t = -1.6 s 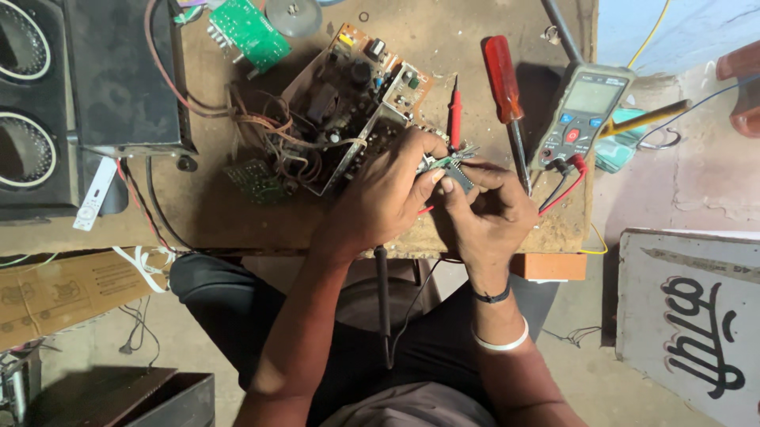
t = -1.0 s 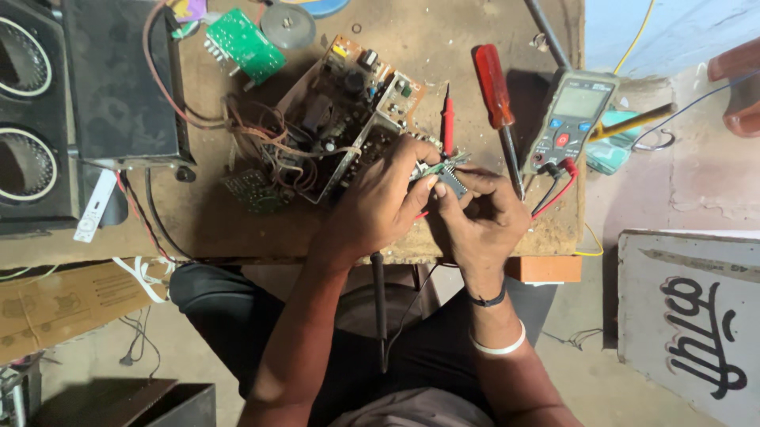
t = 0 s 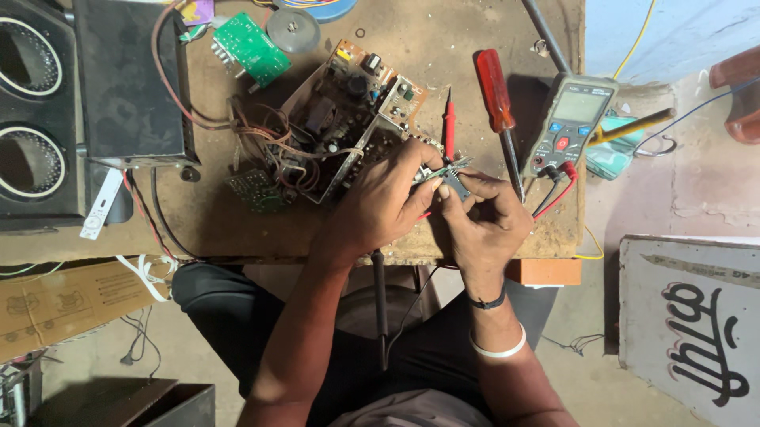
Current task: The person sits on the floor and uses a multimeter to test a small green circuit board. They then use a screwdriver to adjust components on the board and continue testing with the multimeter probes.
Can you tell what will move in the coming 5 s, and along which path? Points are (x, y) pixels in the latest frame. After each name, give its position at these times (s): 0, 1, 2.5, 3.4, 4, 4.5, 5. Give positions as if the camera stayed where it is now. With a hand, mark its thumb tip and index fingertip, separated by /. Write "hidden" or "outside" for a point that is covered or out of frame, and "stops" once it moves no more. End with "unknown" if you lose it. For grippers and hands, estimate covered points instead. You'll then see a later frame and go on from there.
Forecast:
left hand: (438, 184)/(433, 163) (435, 179)/(432, 154) (428, 183)/(428, 151) (426, 174)/(423, 146) (430, 165)/(424, 147) (425, 177)/(427, 147) (425, 178)/(427, 149)

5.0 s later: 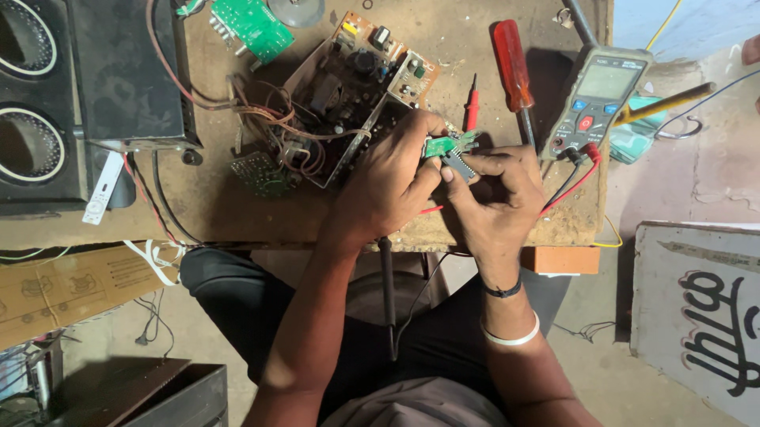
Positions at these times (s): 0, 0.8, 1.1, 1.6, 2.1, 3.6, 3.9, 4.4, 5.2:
small green circuit board: (443, 147) (442, 148) (444, 148) (445, 147) (450, 146) (441, 144) (436, 143) (455, 136) (465, 139)
black IC chip: (461, 166) (461, 166) (464, 165) (466, 163) (470, 160) (473, 159) (471, 158) (488, 155) (506, 152)
left hand: (435, 161)/(439, 130) (440, 156)/(438, 127) (444, 156)/(438, 134) (447, 156)/(440, 134) (450, 156)/(446, 129) (438, 151)/(435, 127) (424, 138)/(422, 118) (430, 133)/(417, 109) (426, 135)/(426, 125)
right hand: (444, 170)/(469, 160) (445, 168)/(468, 158) (449, 168)/(474, 159) (450, 167)/(475, 158) (454, 164)/(478, 156) (457, 164)/(480, 158) (458, 162)/(479, 156) (475, 160)/(492, 152) (493, 156)/(510, 155)

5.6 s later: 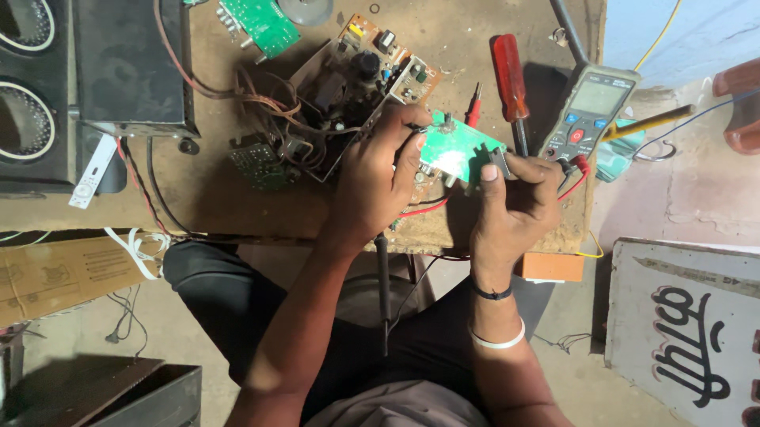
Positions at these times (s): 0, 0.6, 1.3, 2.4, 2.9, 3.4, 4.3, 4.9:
small green circuit board: (458, 149) (439, 156) (437, 161) (434, 161) (441, 154) (441, 147) (444, 148) (436, 153)
black IC chip: (500, 164) (457, 169) (449, 174) (449, 172) (460, 173) (462, 170) (459, 168) (452, 170)
left hand: (420, 136)/(423, 118) (441, 153)/(435, 126) (423, 135)/(431, 122) (429, 165)/(438, 107) (439, 170)/(429, 103) (444, 153)/(435, 126) (440, 160)/(439, 128) (434, 161)/(430, 133)
right hand: (486, 166)/(505, 163) (443, 174)/(469, 165) (434, 180)/(458, 167) (436, 176)/(457, 165) (446, 177)/(468, 169) (450, 173)/(473, 165) (447, 169)/(466, 163) (440, 170)/(462, 162)

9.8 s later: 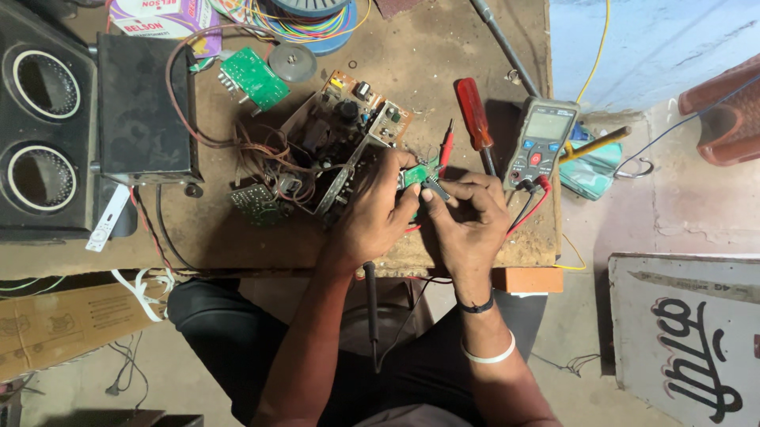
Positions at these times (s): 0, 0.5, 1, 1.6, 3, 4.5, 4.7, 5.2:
small green circuit board: (417, 178) (418, 179) (414, 178) (417, 178) (410, 203) stops
left hand: (416, 188)/(409, 163) (415, 191)/(409, 165) (415, 187)/(407, 164) (417, 187)/(411, 164) (408, 162)/(406, 171) stops
right hand: (427, 195)/(444, 186) (427, 195)/(442, 187) (423, 196)/(440, 185) (427, 194)/(443, 182) (450, 189)/(452, 177) (454, 192)/(460, 180) (453, 193)/(472, 177) (453, 191)/(459, 185)

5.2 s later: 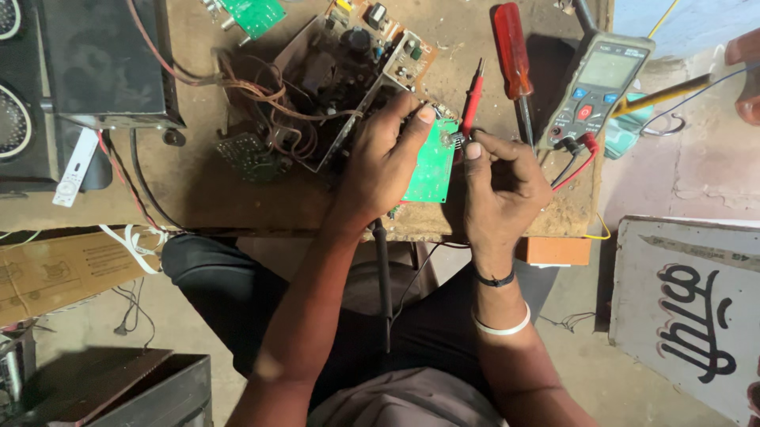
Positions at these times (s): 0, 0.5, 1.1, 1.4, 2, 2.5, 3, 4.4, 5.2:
black IC chip: (460, 140) (457, 140) (456, 140) (456, 140) (456, 139) (456, 137) (457, 137) (498, 139) (474, 137)
left hand: (429, 112)/(422, 125) (427, 109)/(420, 127) (427, 110)/(422, 124) (426, 109)/(420, 124) (425, 108)/(419, 126) (425, 107)/(419, 122) (424, 108)/(419, 123) (423, 109)/(416, 120) (430, 131)/(418, 122)
right hand: (474, 147)/(481, 140) (470, 144)/(477, 138) (469, 146)/(475, 139) (468, 146)/(474, 140) (466, 147)/(473, 140) (466, 145)/(478, 128) (467, 144)/(468, 130) (507, 139)/(507, 129) (481, 145)/(493, 128)

